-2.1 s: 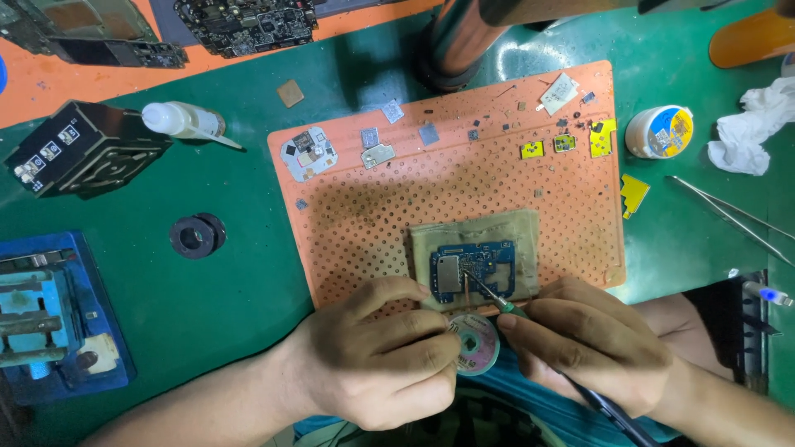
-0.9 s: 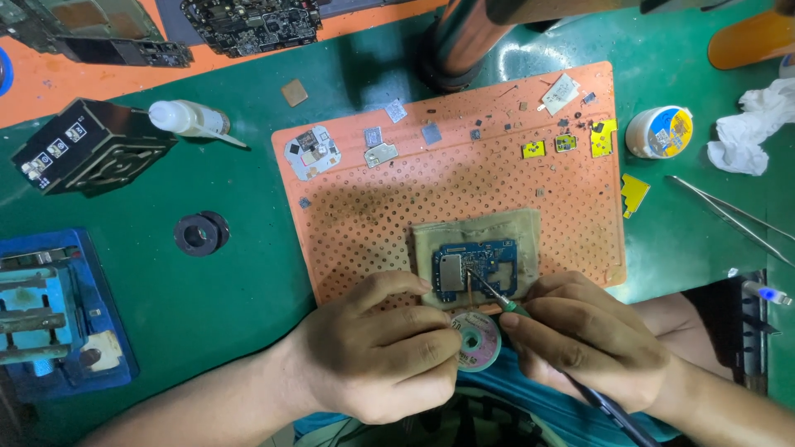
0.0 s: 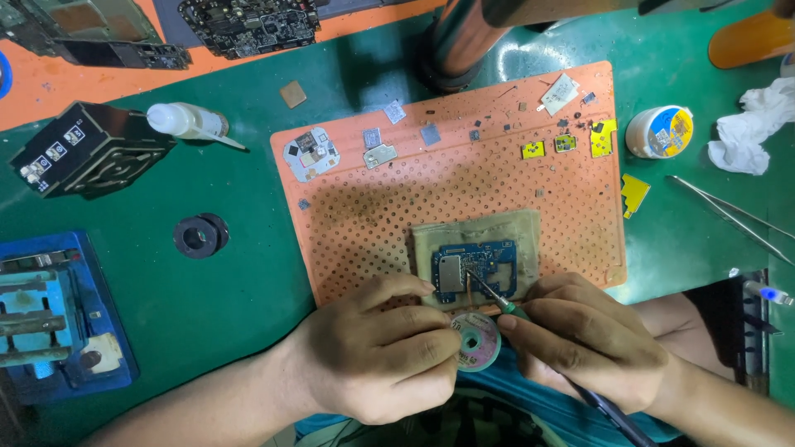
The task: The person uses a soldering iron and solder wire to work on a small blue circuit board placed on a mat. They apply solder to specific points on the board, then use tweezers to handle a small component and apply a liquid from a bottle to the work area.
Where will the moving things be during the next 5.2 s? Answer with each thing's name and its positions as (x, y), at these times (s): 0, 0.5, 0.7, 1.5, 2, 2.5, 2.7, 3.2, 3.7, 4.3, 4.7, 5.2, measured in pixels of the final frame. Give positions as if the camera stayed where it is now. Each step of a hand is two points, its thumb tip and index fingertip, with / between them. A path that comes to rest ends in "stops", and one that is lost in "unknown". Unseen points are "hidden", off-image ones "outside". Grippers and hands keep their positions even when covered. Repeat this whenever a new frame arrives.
soldering iron with green grip: (560, 361) (560, 361) (560, 361) (561, 362) (561, 361) (561, 361) (562, 362) (562, 362) (562, 361) (562, 360) (564, 362) (579, 325)
spool of copper solder wick: (472, 341) (471, 343) (472, 343) (472, 343) (471, 343) (471, 344) (471, 345) (472, 346) (472, 342) (473, 343) (475, 344) (471, 368)
left hand: (462, 350)/(439, 363) (460, 349)/(437, 363) (462, 350)/(439, 363) (462, 354)/(439, 365) (458, 355)/(434, 370) (460, 355)/(436, 369) (460, 357)/(432, 372) (458, 354)/(431, 373) (458, 354)/(437, 366) (459, 357)/(439, 367) (460, 358)/(436, 370) (452, 383)/(427, 397)
right hand: (509, 339)/(502, 323) (507, 336)/(502, 322) (507, 338)/(503, 322) (507, 336)/(503, 321) (509, 337)/(504, 322) (509, 338)/(504, 321) (511, 341)/(504, 323) (511, 344)/(506, 324) (511, 343)/(504, 321) (511, 339)/(506, 322) (513, 341)/(508, 322) (515, 311)/(529, 300)

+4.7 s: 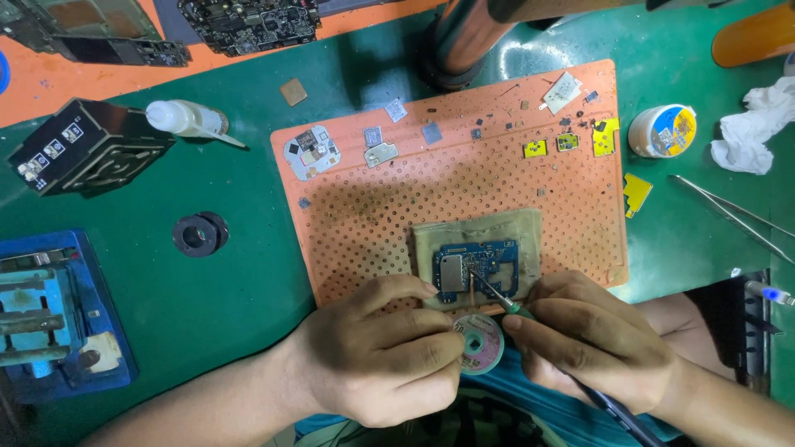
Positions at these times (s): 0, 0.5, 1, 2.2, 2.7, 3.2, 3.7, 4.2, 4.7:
soldering iron with green grip: (565, 363) (580, 325) (569, 314) (598, 371) (577, 371) stops
spool of copper solder wick: (476, 344) (472, 368) (468, 365) (479, 354) (479, 351) (479, 348) stops
left hand: (461, 358)/(436, 370) (453, 383)/(427, 397) (446, 381)/(429, 394) (462, 362)/(439, 377) (462, 356)/(440, 375) (461, 354)/(438, 373) (469, 363)/(448, 370) (470, 362)/(452, 369) (470, 356)/(454, 366)
right hand: (514, 341)/(509, 322) (517, 310)/(531, 299) (486, 345)/(529, 294) (550, 367)/(547, 324) (536, 358)/(526, 322) (534, 356)/(523, 325) (535, 349)/(522, 322) (536, 362)/(522, 324) (535, 355)/(520, 319)

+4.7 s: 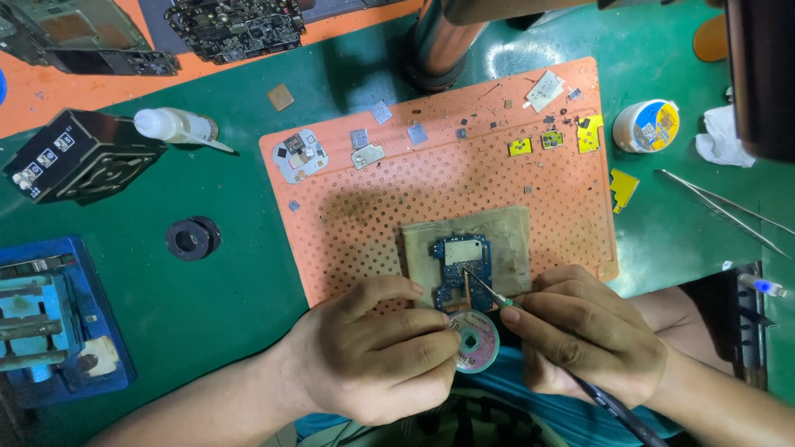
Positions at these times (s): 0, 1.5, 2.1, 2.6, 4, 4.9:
soldering iron with green grip: (559, 360) (558, 359) (557, 359) (556, 358) (559, 359) (658, 327)
spool of copper solder wick: (470, 341) (468, 340) (467, 342) (467, 342) (469, 342) (466, 378)
left hand: (455, 352)/(440, 362) (453, 356)/(437, 363) (450, 360)/(434, 368) (452, 359)/(432, 368) (453, 359)/(437, 363) (442, 400)/(425, 404)
right hand: (522, 350)/(506, 315) (521, 356)/(507, 316) (524, 357)/(506, 317) (519, 350)/(505, 317) (520, 345)/(510, 318) (641, 344)/(614, 297)

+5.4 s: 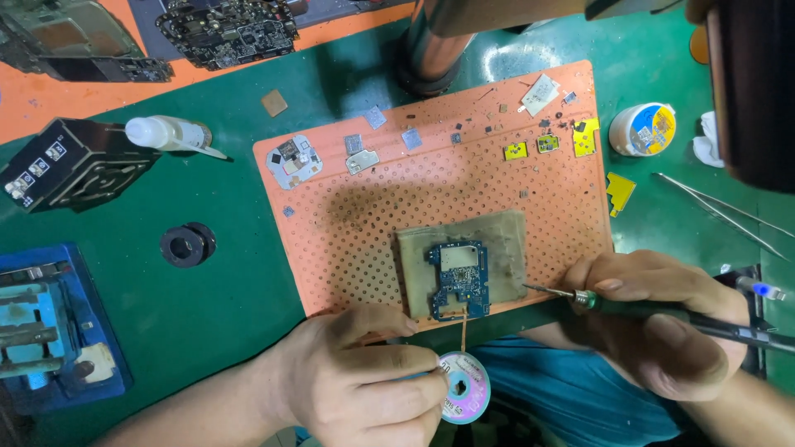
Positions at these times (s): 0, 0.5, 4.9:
soldering iron with green grip: (665, 313) (720, 329) hidden
spool of copper solder wick: (461, 387) (223, 254) hidden
left hand: (439, 413)/(429, 407) (218, 300)/(222, 313) (268, 292)/(142, 271)
right hand: (662, 325)/(613, 296) (691, 336)/(635, 310) unknown

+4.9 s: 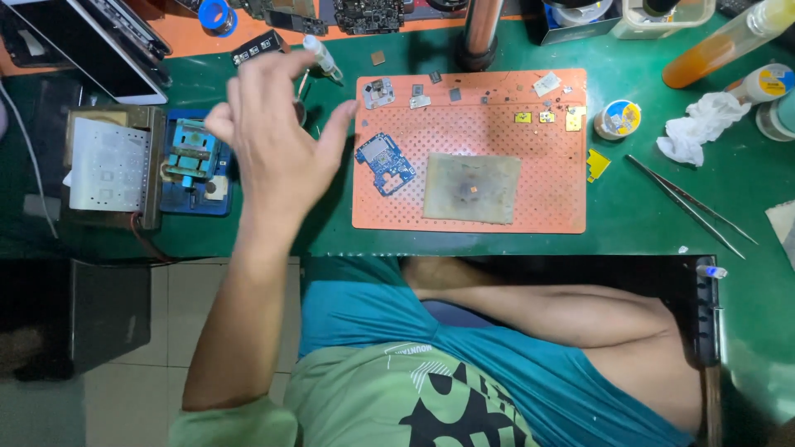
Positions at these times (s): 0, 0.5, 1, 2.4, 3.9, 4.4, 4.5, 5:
soldering iron with green grip: hidden (778, 257) (601, 223) (599, 216) hidden hidden hidden (672, 249)
small flux bottle with white nozzle: (320, 55) (315, 58) (432, 188) (446, 192) (331, 67) stops
metal tweezers: (689, 201) (689, 201) (689, 201) (689, 201) (689, 201) (689, 201) (689, 201) (423, 216)
left hand: (355, 108)/(314, 60) (316, 60)/(294, 53) (455, 199)/(430, 168) (463, 185)/(452, 167) (375, 61)/(351, 24) (665, 149)/(641, 180) (681, 155)/(654, 171) (426, 196)/(418, 184)

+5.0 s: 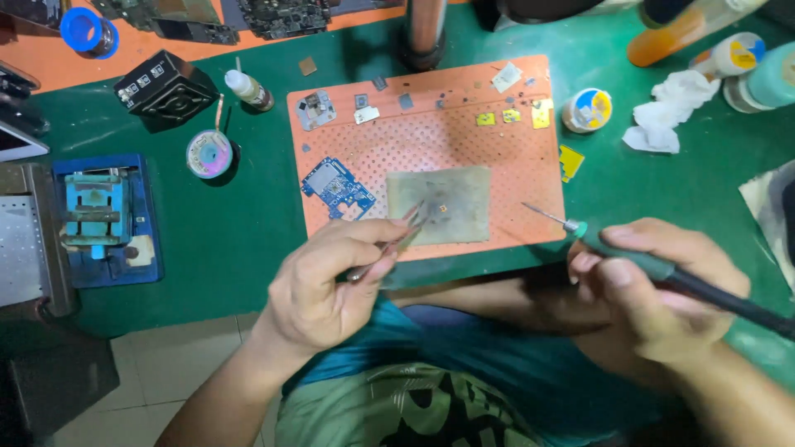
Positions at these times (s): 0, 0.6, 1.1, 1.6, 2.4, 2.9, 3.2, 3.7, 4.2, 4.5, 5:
soldering iron with green grip: (665, 273) (563, 243) (552, 250) (522, 248) (533, 256) (512, 249) stops
metal tweezers: (388, 246) (370, 294) (367, 294) (382, 295) (381, 297) (377, 289) stops
left hand: (388, 263)/(376, 250) (387, 254)/(378, 224) (389, 244)/(375, 212) (401, 242)/(385, 219) (405, 243)/(385, 221) (402, 234)/(384, 211) (399, 236)/(384, 210) stops
right hand: (620, 270)/(622, 233) (518, 250)/(520, 229) (519, 253)/(511, 228) (496, 254)/(485, 229) (499, 260)/(497, 227) (473, 242)/(474, 221) stops

